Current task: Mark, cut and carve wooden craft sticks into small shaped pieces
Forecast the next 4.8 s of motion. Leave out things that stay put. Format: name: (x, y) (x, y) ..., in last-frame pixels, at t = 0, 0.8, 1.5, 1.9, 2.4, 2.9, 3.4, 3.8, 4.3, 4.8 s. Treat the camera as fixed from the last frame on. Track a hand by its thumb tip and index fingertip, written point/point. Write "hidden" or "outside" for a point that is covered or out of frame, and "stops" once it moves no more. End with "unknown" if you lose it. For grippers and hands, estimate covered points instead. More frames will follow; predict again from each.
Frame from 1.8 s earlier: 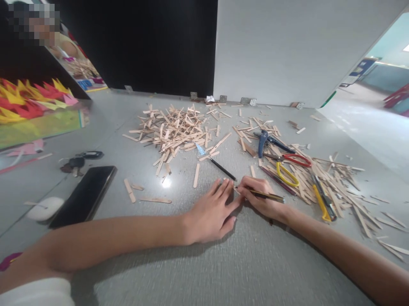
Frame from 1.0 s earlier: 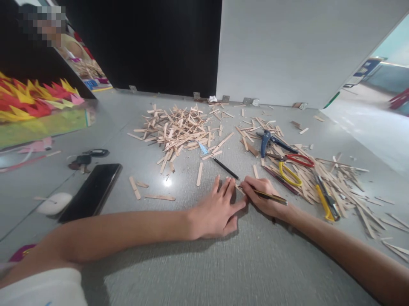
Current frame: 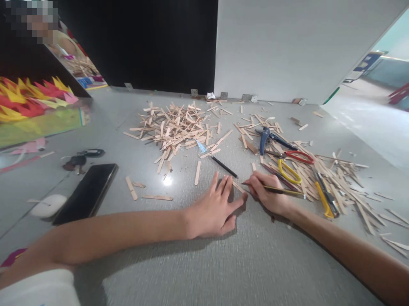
yellow and black pencil: (274, 190) (266, 184) (265, 188) (266, 193) (266, 195) (269, 195) (269, 191) (250, 170) stops
purple pen-shaped craft knife: (280, 177) (280, 177) (280, 177) (280, 177) (280, 177) (280, 177) (280, 177) (280, 177) (269, 168) (260, 160)
marked wooden craft stick: (239, 187) (240, 188) (239, 187) (239, 188) (238, 188) (239, 189) (236, 189) (225, 194) (254, 163) (234, 154)
left hand: (236, 218)/(246, 195) (236, 221)/(246, 195) (236, 220)/(245, 195) (236, 220)/(242, 196) (236, 220)/(241, 197) (235, 220)/(241, 196) (231, 210)/(240, 191) (212, 188)/(216, 195) (238, 169)/(237, 177) (239, 169)/(231, 174)
right hand: (245, 177)/(253, 192) (238, 179)/(246, 189) (238, 180)/(251, 192) (239, 182)/(251, 194) (240, 182)/(250, 195) (242, 183)/(251, 196) (248, 175)/(244, 177) (275, 173)/(268, 175) (271, 158)/(269, 157) (264, 168)/(251, 167)

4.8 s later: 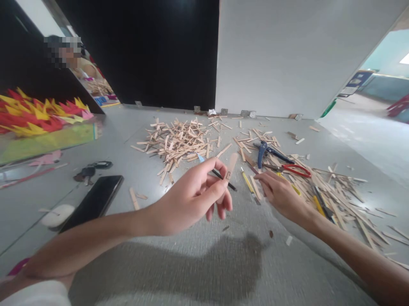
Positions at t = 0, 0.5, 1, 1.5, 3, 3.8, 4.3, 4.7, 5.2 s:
purple pen-shaped craft knife: (258, 173) (278, 199) (273, 210) (272, 213) (272, 207) (270, 209) (269, 214) (271, 216) (274, 214)
marked wooden craft stick: (230, 169) (229, 211) (233, 214) (224, 213) (239, 207) (245, 211) (244, 206) stops
left hand: (234, 183)/(227, 187) (232, 220)/(229, 220) (222, 210)/(231, 212) (212, 225)/(220, 227) (236, 232)/(244, 212) (245, 248)/(250, 212) stops
right hand: (261, 180)/(250, 180) (257, 187)/(253, 184) (248, 197)/(245, 201) (245, 200)/(244, 208) (242, 196)/(250, 210) (241, 196)/(251, 210) (242, 198)/(256, 213) stops

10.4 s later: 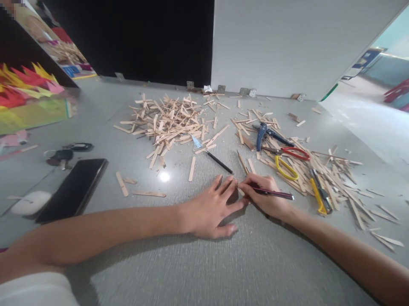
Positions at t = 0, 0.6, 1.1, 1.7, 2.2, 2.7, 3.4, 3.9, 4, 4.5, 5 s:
purple pen-shaped craft knife: (268, 192) (267, 196) (269, 197) (268, 191) (267, 189) (265, 192) (266, 197) (269, 198) (269, 198) (276, 196) (273, 194)
marked wooden craft stick: (241, 190) (240, 189) (241, 190) (241, 190) (240, 189) (240, 189) (240, 190) (240, 190) (241, 190) (235, 197) (226, 192)
left hand: (236, 231)/(247, 200) (238, 230)/(246, 200) (237, 225)/(246, 199) (236, 227)/(248, 200) (235, 227)/(248, 200) (236, 226)/(247, 199) (236, 225)/(249, 198) (236, 225)/(244, 200) (235, 225)/(244, 200) (234, 206)/(232, 199) (226, 194)/(220, 190)
right hand: (237, 182)/(244, 193) (238, 183)/(254, 196) (239, 183)/(254, 198) (237, 178)/(248, 193) (235, 179)/(246, 192) (236, 179)/(251, 194) (239, 182)/(253, 197) (239, 183)/(254, 198) (239, 183)/(255, 198) (244, 178)/(255, 194) (243, 176)/(254, 192)

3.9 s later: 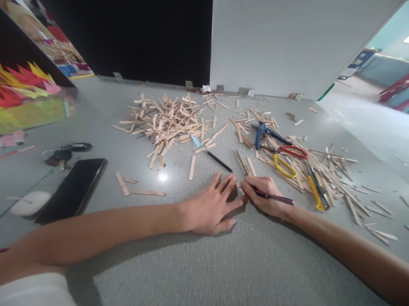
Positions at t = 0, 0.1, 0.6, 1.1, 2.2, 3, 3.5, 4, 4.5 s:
purple pen-shaped craft knife: (268, 196) (268, 195) (275, 194) (272, 191) (281, 192) (278, 178) (254, 188) (252, 193) (251, 194)
marked wooden craft stick: (240, 189) (240, 189) (234, 195) (225, 190) (262, 175) (230, 178) (230, 188) stops
left hand: (236, 223)/(244, 198) (235, 223)/(244, 198) (234, 204)/(232, 197) (226, 193)/(220, 189) (243, 186)/(238, 198) (226, 177)/(220, 185) (221, 187)/(218, 192) stops
right hand: (239, 182)/(253, 196) (239, 181)/(254, 196) (244, 176)/(255, 192) (243, 174)/(253, 190) (251, 170)/(254, 186) (271, 180)/(257, 157) (252, 191)/(239, 182) (258, 200)/(241, 184) (257, 199)/(240, 188)

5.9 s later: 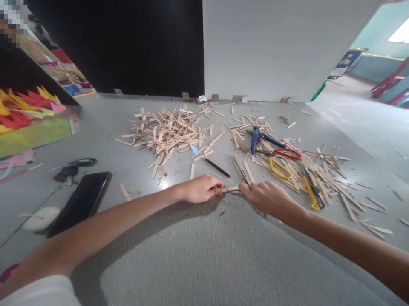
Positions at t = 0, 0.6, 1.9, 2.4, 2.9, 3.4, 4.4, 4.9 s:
purple pen-shaped craft knife: (251, 197) (249, 198) (249, 196) (247, 191) (245, 184) (249, 190) (258, 191) (251, 191)
marked wooden craft stick: (230, 190) (230, 191) (228, 187) (227, 184) (225, 169) (233, 167) (234, 167) (233, 162)
left hand: (221, 192)/(215, 199) (222, 193)/(217, 201) (221, 190)/(216, 199) (219, 188)/(217, 196) (219, 174)/(217, 181) (223, 173)/(219, 185) (224, 171)/(219, 183) (219, 168)/(214, 181)
right hand: (249, 189)/(248, 196) (245, 189)/(247, 195) (243, 187)/(242, 192) (242, 186)/(239, 191) (241, 177)/(244, 187) (231, 188)/(243, 201) (235, 191)/(244, 198) (223, 190)/(231, 197)

